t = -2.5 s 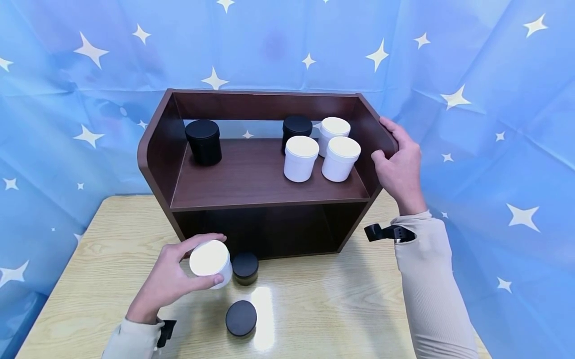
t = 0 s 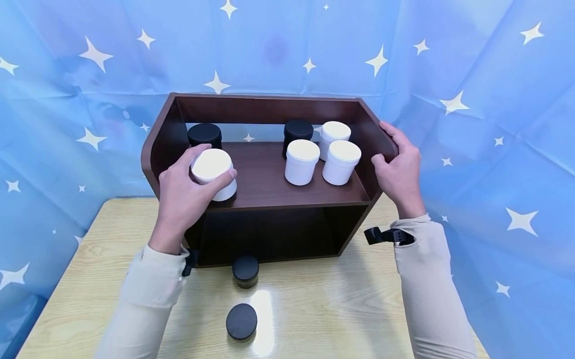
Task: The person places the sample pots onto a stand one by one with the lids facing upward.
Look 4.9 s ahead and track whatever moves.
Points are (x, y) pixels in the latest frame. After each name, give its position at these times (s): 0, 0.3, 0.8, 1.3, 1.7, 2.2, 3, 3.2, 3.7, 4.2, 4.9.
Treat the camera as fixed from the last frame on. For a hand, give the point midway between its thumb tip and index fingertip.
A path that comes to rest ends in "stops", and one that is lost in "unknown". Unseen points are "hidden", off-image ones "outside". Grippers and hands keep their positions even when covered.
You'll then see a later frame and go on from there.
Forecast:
white sample pot: (214, 174) (211, 170) (209, 167) (204, 163) (203, 168) stops
left hand: (228, 159) (223, 154) (218, 154) (210, 149) (204, 148) (252, 208) (264, 252) (263, 254) (262, 256) stops

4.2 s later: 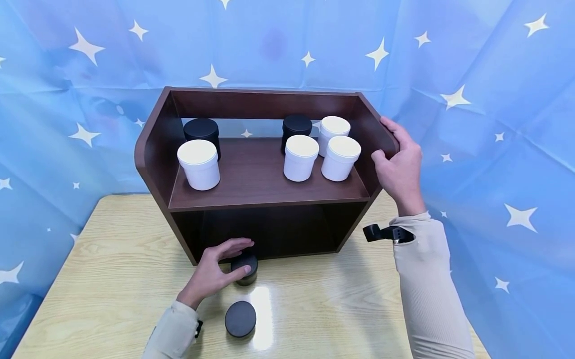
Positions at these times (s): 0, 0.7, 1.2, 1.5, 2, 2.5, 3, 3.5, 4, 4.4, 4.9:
left hand: (257, 255) (256, 255) (255, 260) (255, 262) (257, 264) (258, 266) (259, 267) (260, 264) (261, 263) (264, 263) (267, 266)

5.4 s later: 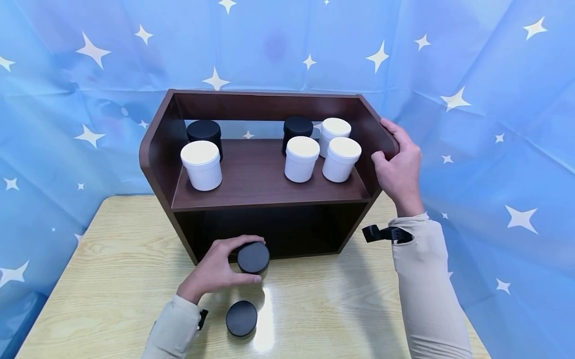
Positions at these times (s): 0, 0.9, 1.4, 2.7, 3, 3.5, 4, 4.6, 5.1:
black sample pot: (253, 261) (253, 250) (254, 242) (258, 218) (258, 210) (259, 182) (259, 168) (257, 157) (260, 151)
left hand: (269, 260) (269, 247) (270, 238) (276, 213) (276, 204) (275, 172) (273, 154) (269, 143) (270, 137)

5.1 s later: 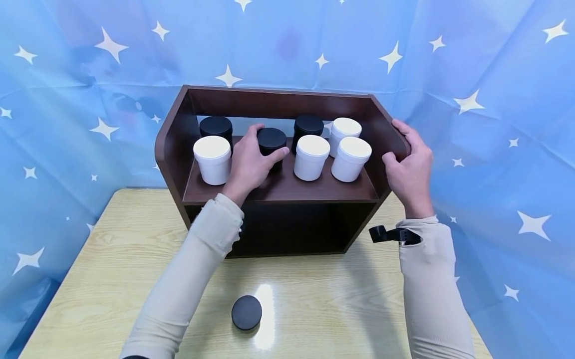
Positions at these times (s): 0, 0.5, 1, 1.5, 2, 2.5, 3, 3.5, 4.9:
left hand: (281, 135) (278, 130) (278, 124) (284, 118) (296, 170) (298, 228) (293, 254) (281, 272) (266, 306)

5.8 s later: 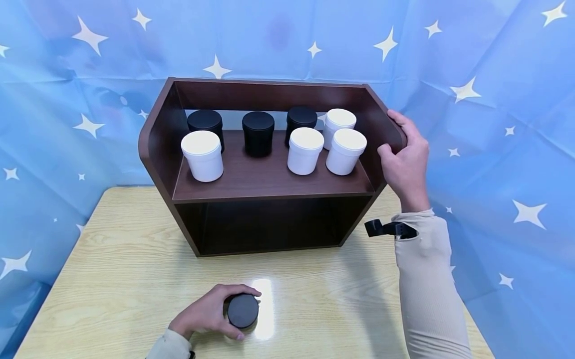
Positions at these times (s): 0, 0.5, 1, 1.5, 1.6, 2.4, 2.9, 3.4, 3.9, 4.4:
black sample pot: (243, 311) (245, 310) (245, 304) (245, 293) (246, 292) (248, 281) (249, 274) (251, 264) (253, 256) (256, 249)
left hand: (259, 316) (261, 314) (262, 307) (263, 294) (264, 293) (266, 283) (268, 273) (270, 261) (272, 253) (274, 243)

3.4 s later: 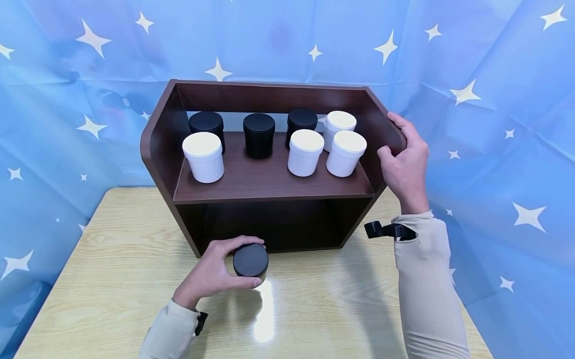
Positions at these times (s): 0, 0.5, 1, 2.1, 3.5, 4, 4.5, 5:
black sample pot: (251, 264) (253, 256) (256, 249) (263, 226) (261, 170) (260, 164) (261, 158) (261, 156)
left hand: (270, 262) (272, 254) (275, 244) (282, 221) (275, 155) (275, 149) (270, 145) (270, 142)

